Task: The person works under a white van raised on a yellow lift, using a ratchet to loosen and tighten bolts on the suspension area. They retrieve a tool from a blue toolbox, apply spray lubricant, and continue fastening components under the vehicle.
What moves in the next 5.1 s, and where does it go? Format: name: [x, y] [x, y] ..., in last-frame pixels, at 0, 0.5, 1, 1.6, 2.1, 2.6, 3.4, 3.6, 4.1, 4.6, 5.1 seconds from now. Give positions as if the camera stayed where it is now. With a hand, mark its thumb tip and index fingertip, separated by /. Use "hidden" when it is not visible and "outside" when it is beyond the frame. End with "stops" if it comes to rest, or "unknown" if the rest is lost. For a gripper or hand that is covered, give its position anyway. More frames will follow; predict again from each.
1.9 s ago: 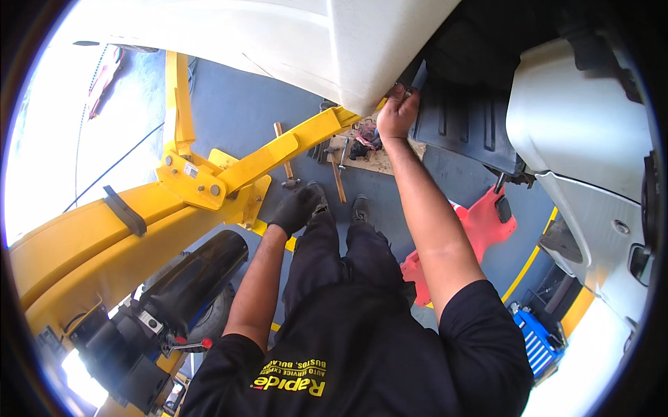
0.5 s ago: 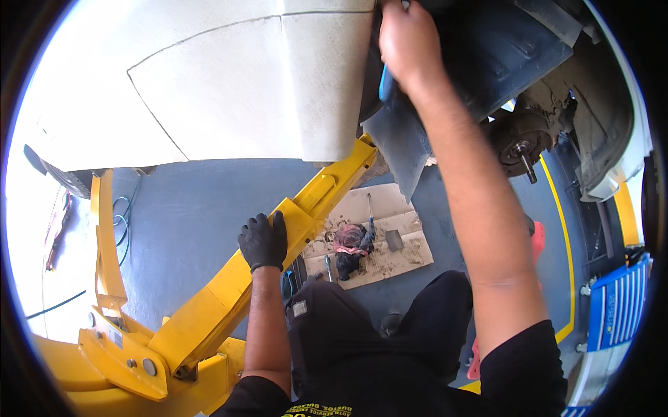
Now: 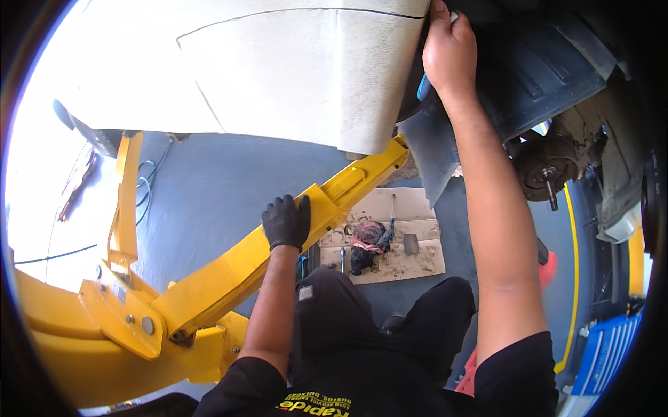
blue-handled ratchet wrench: [434, 65] [443, 62] [446, 44] [418, 63] [428, 62] [430, 56] [432, 61] [441, 48] [443, 41] [439, 47] [435, 54]
right hand: outside/[432, 17] [434, 1]/[425, 16] outside/[429, 10] [424, 2]/[417, 18] outside/[422, 12] [431, 1]/[426, 13] outside/[423, 15] outside/[429, 10] [436, 3]/[431, 16] [435, 0]/[430, 14] outside/[429, 9]

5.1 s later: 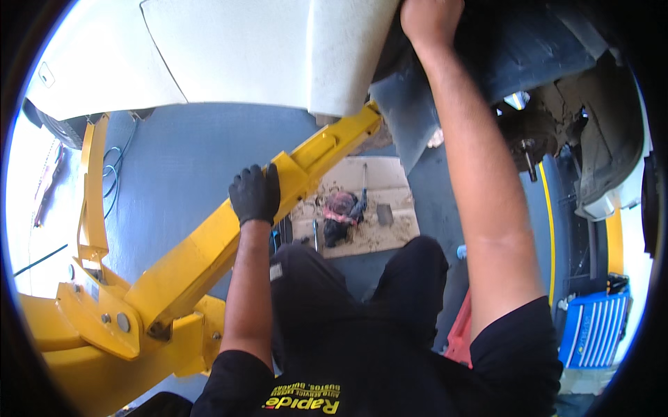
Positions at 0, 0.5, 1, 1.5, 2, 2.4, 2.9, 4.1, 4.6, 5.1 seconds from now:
blue-handled ratchet wrench: [420, 14] [416, 20] [426, 11] [417, 21] [421, 25] [416, 20] [413, 14] [417, 22] [413, 20] [405, 63]
right hand: outside outside outside outside outside outside outside [405, 0]/[407, 2] outside outside

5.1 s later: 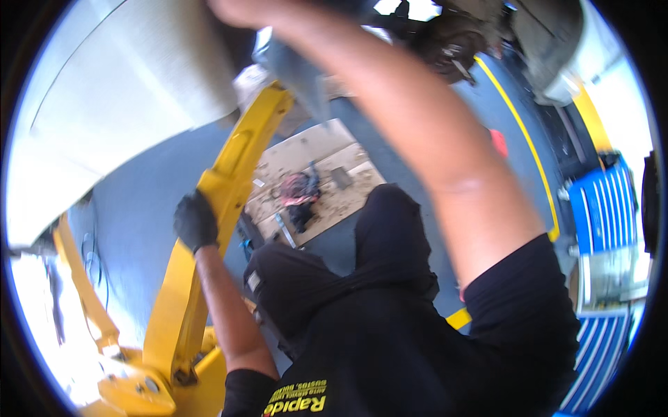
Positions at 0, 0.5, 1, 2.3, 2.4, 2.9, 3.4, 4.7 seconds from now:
blue-handled ratchet wrench: [263, 29] outside [455, 185] [419, 134] [410, 165] [402, 202] hidden outside
spray can with red cap: [443, 176] [443, 176] [457, 172] [403, 74] [403, 74] [403, 74] [403, 74] hidden
left hand: [205, 184]/[200, 194] [190, 195]/[188, 195] [177, 200]/[173, 196] [171, 214]/[169, 218] [176, 213]/[174, 217] [187, 210]/[182, 204] [199, 196]/[195, 190] [208, 189]/[197, 202]
right hand: outside outside [441, 179]/[451, 176] [423, 119]/[418, 123] [407, 154]/[405, 157] [394, 195]/[394, 194] [428, 212]/[434, 210] outside

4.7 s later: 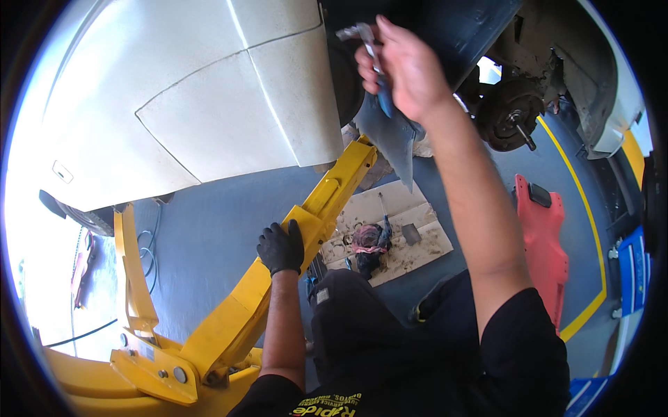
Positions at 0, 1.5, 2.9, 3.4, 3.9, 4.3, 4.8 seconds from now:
blue-handled ratchet wrench: [377, 71] [353, 55] [364, 38] [358, 48] [357, 58] [357, 38] [360, 33]
right hand: [375, 25]/[359, 40] [331, 17]/[337, 19] [337, 5]/[350, 14] [339, 4]/[348, 17] [336, 9]/[345, 29] [341, 6]/[347, 18] [340, 4]/[348, 15]

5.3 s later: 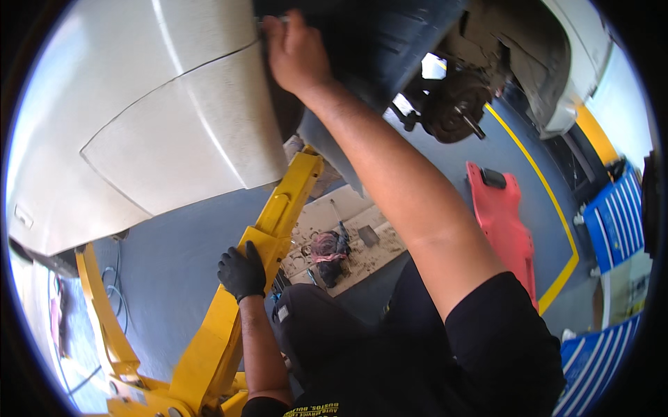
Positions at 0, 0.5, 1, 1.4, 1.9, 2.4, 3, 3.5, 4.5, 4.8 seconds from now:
blue-handled ratchet wrench: [287, 50] [287, 69] [289, 67] [287, 69] [284, 71] [296, 44] hidden hidden [296, 82] [297, 79]
right hand: [264, 20]/[279, 27] [261, 22]/[275, 36] [263, 16]/[273, 27] [256, 29]/[262, 38] [259, 22]/[267, 32] [270, 16]/[278, 26] [273, 13]/[281, 22] [273, 13]/[277, 21] [269, 19]/[275, 25] [270, 20]/[273, 36]

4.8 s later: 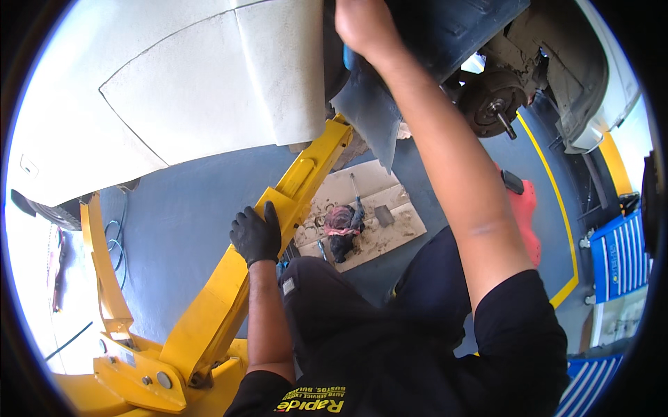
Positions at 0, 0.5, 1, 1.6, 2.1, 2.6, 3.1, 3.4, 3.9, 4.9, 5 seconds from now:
blue-handled ratchet wrench: [349, 40] [354, 39] [348, 30] [357, 34] [374, 31] [355, 34] [365, 33] [361, 36] [374, 25] [360, 30] [353, 30]
left hand: [266, 207]/[250, 218] [267, 207]/[250, 218] [268, 204]/[251, 214] [268, 202]/[251, 212] [267, 204]/[251, 216] [267, 202]/[251, 213] [268, 202]/[251, 212] [268, 202]/[252, 213] [268, 202]/[252, 213] [275, 197]/[257, 208] [268, 204]/[251, 215]

